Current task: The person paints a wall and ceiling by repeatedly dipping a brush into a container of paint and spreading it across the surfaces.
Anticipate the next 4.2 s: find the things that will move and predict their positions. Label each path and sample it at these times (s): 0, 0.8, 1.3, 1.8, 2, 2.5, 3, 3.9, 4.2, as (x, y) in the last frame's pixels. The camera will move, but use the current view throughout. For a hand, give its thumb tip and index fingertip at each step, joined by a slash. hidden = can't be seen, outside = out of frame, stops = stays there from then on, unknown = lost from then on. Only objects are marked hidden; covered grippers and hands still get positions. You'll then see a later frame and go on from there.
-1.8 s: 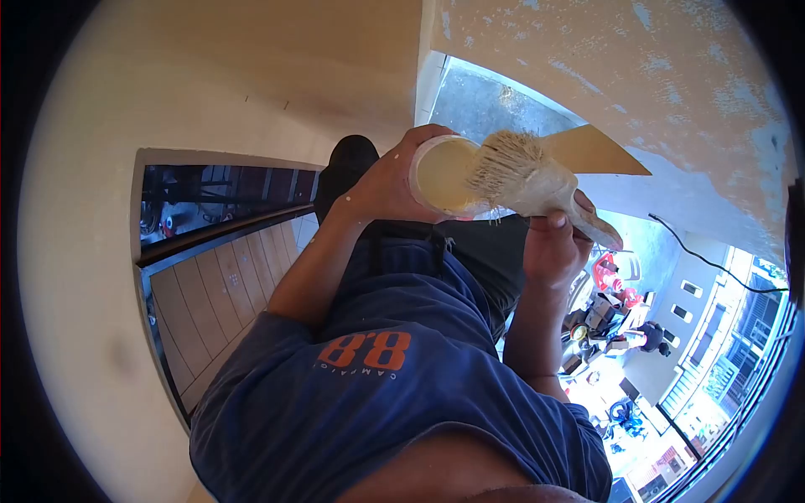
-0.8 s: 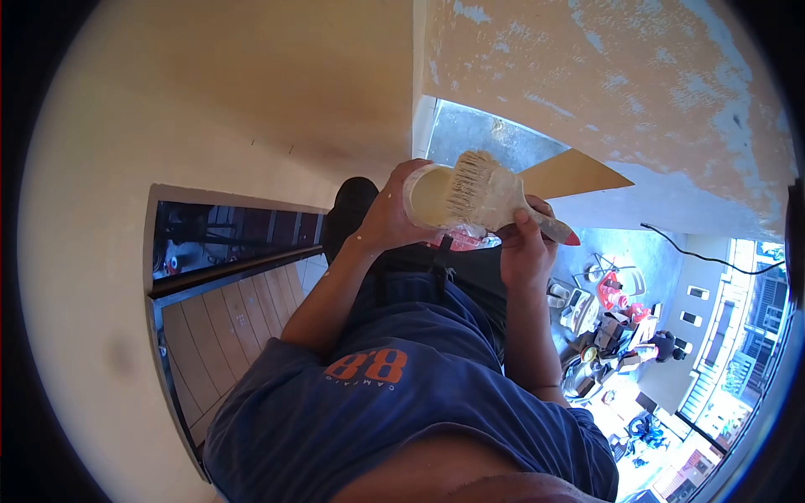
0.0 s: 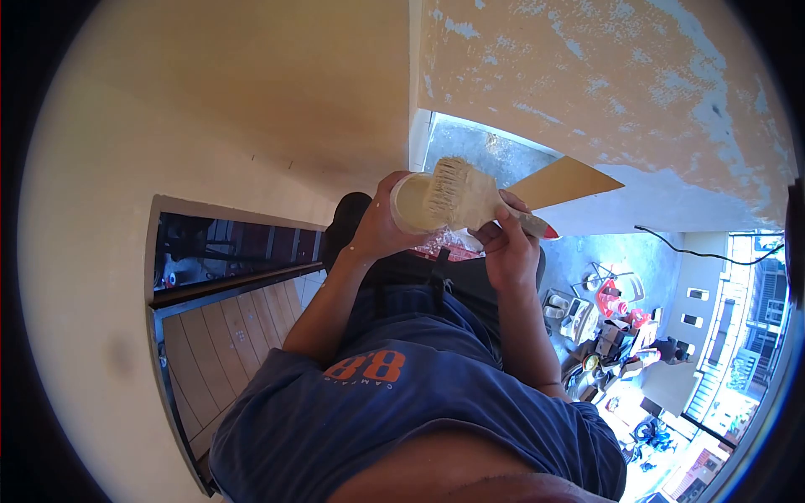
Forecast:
wide paintbrush with red-tipped handle: (483, 204) (479, 205) (473, 198) (469, 202) (471, 200) (470, 204) (471, 204) (525, 226) (538, 239)
plastic cup of cream paint: (418, 204) (415, 206) (409, 207) (404, 205) (409, 202) (412, 203) (409, 205) (443, 209) (450, 212)
left hand: (436, 237)/(409, 175) (432, 236)/(407, 176) (430, 238)/(399, 181) (425, 232)/(394, 178) (430, 234)/(398, 173) (433, 236)/(399, 176) (431, 241)/(398, 179) (473, 240)/(482, 196) (473, 244)/(483, 206)
right hand: (504, 212)/(499, 194) (497, 210)/(493, 194) (489, 205)/(485, 190) (487, 206)/(475, 191) (491, 207)/(480, 192) (490, 210)/(478, 194) (492, 209)/(482, 194) (542, 235)/(532, 215) (552, 247)/(543, 229)

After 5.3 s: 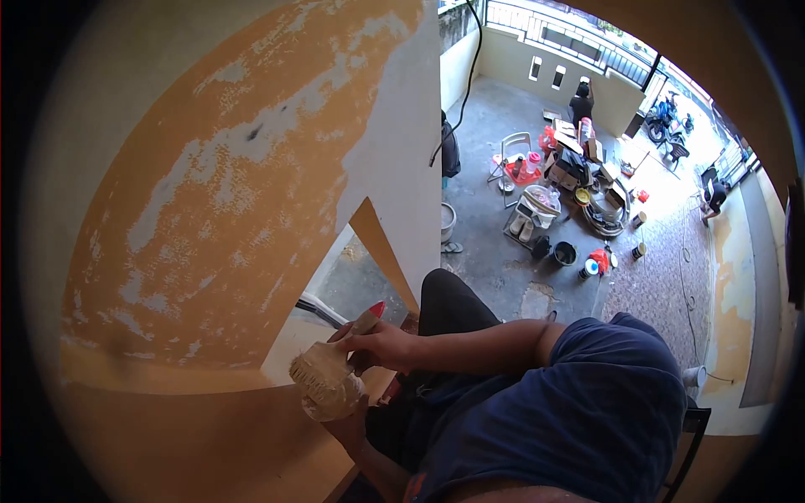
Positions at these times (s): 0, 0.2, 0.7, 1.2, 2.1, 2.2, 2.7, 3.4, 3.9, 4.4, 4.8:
wide paintbrush with red-tipped handle: (335, 352) (335, 355) (330, 364) (327, 360) (303, 367) (291, 357) (153, 307) (106, 379) (128, 389) (138, 393) (102, 393)
plastic cup of cream paint: (331, 394) (331, 395) (331, 402) (327, 400) (320, 407) (314, 408) (313, 405) (325, 406) (326, 410) (327, 409) (328, 402)
left hand: (368, 396)/(312, 382) (366, 395)/(311, 384) (364, 401)/(309, 392) (358, 397)/(310, 388) (352, 411)/(296, 403) (347, 413)/(290, 402) (351, 414)/(289, 400) (356, 414)/(302, 404) (359, 416)/(304, 407) (360, 416)/(304, 405) (359, 410)/(302, 399)
right hand: (345, 342)/(333, 342) (344, 346)/(333, 346) (338, 354)/(328, 355) (336, 348)/(324, 347) (308, 360)/(299, 355) (299, 352)/(287, 351) (167, 313)/(153, 276) (124, 375)/(93, 383) (150, 389)/(125, 393) (155, 389)/(133, 390) (116, 389)/(97, 391)

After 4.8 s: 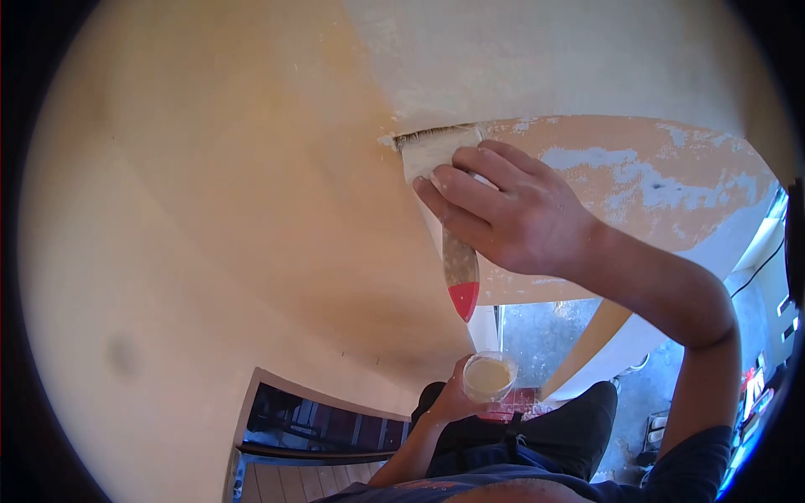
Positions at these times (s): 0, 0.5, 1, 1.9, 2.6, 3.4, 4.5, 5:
wide paintbrush with red-tipped handle: (452, 201) (459, 200) (469, 206) (506, 217) (495, 181) (483, 208) (499, 173) (506, 227)
plastic cup of cream paint: (488, 376) (488, 378) (489, 382) (493, 391) (499, 393) (497, 397) stops
right hand: (469, 215)/(454, 196) (473, 230)/(461, 210) (487, 242)/(465, 225) (528, 214)/(519, 202) (512, 172)/(492, 168) (491, 199)/(479, 196) (495, 190)/(500, 164) (502, 240)/(501, 218)

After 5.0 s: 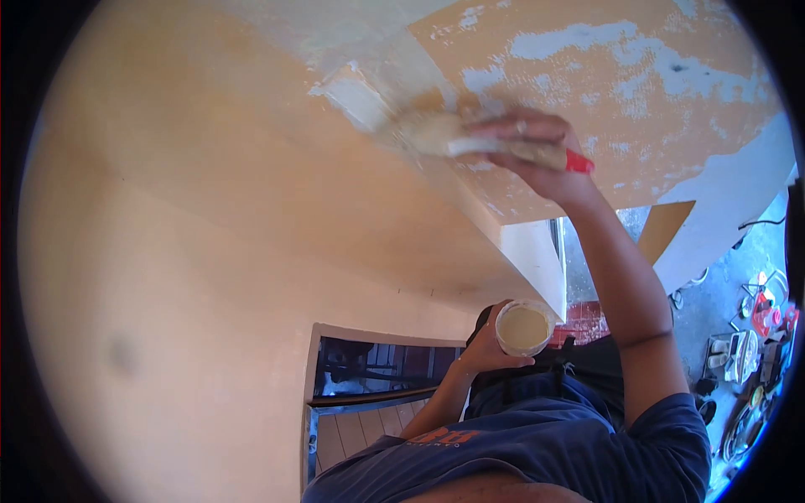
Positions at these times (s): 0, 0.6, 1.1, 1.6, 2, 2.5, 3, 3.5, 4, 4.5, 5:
wide paintbrush with red-tipped handle: (484, 142) (501, 155) (476, 160) (479, 136) (427, 75) (516, 172) (420, 63) (499, 159) (443, 67) (444, 87) (445, 91)
plastic cup of cream paint: (525, 328) (520, 331) (518, 333) (529, 335) (530, 335) (527, 337) (529, 336) (525, 338) (524, 338) (525, 341) (526, 345)
left hand: (530, 362)/(516, 301) (526, 365)/(514, 305) (525, 367)/(514, 307) (532, 369)/(523, 307) (532, 370)/(524, 307) (529, 371)/(521, 310) (531, 372)/(523, 306) (528, 372)/(518, 309) (527, 372)/(517, 307) (528, 376)/(519, 312) (527, 380)/(522, 316)
right hand: (485, 158)/(472, 134) (497, 175)/(497, 149) (476, 149)/(477, 144) (471, 131)/(472, 136) (455, 51)/(439, 46) (516, 156)/(511, 158) (434, 48)/(421, 60) (506, 142)/(498, 144) (445, 53)/(429, 53) (448, 78)/(433, 73) (457, 73)/(438, 69)

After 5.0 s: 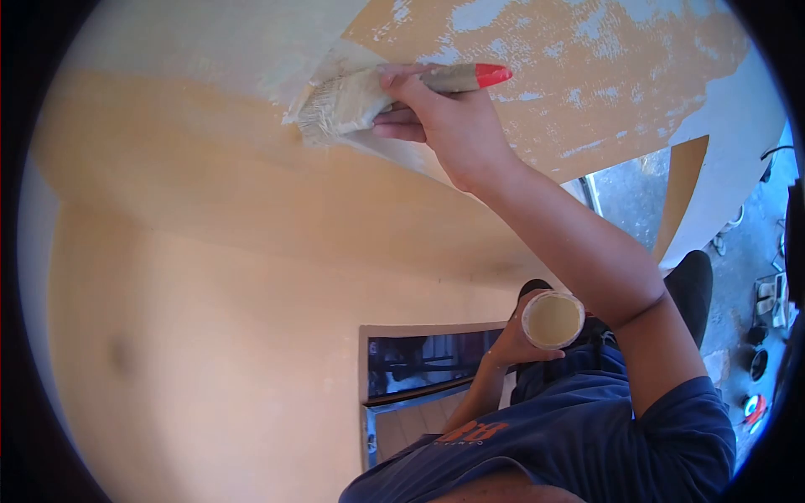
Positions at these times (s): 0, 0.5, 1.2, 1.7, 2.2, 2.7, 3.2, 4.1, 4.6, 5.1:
wide paintbrush with red-tipped handle: (390, 91) (401, 76) (398, 60) (392, 87) (488, 152) (455, 119) (529, 181) (530, 187) (548, 195) (545, 194)
right hand: (391, 71)/(381, 71) (396, 73)/(385, 74) (394, 61)/(386, 65) (393, 78)/(387, 78) (488, 144)/(484, 147) (445, 119)/(438, 120) (529, 171)/(524, 169) (535, 181)/(531, 174) (546, 191)/(544, 188) (541, 188)/(539, 185)

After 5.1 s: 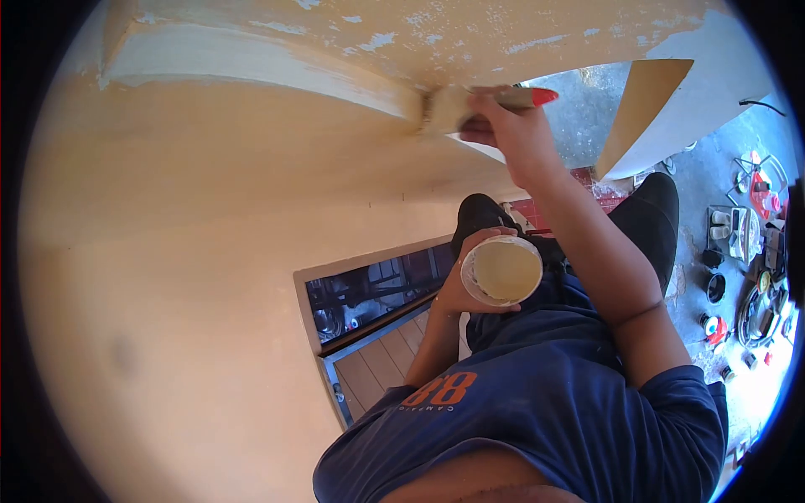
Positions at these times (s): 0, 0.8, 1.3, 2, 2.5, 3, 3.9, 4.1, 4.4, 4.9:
wide paintbrush with red-tipped handle: (483, 104) (485, 105) (432, 67) (486, 106) (378, 15) (496, 106) (514, 112) (491, 110) (503, 123) (485, 119)
right hand: (477, 97)/(474, 93) (478, 103)/(476, 95) (437, 82)/(429, 62) (486, 116)/(478, 99) (371, 21)/(376, 23) (492, 97)/(494, 93) (511, 108)/(518, 106) (486, 103)/(495, 101) (504, 117)/(506, 117) (490, 113)/(491, 112)

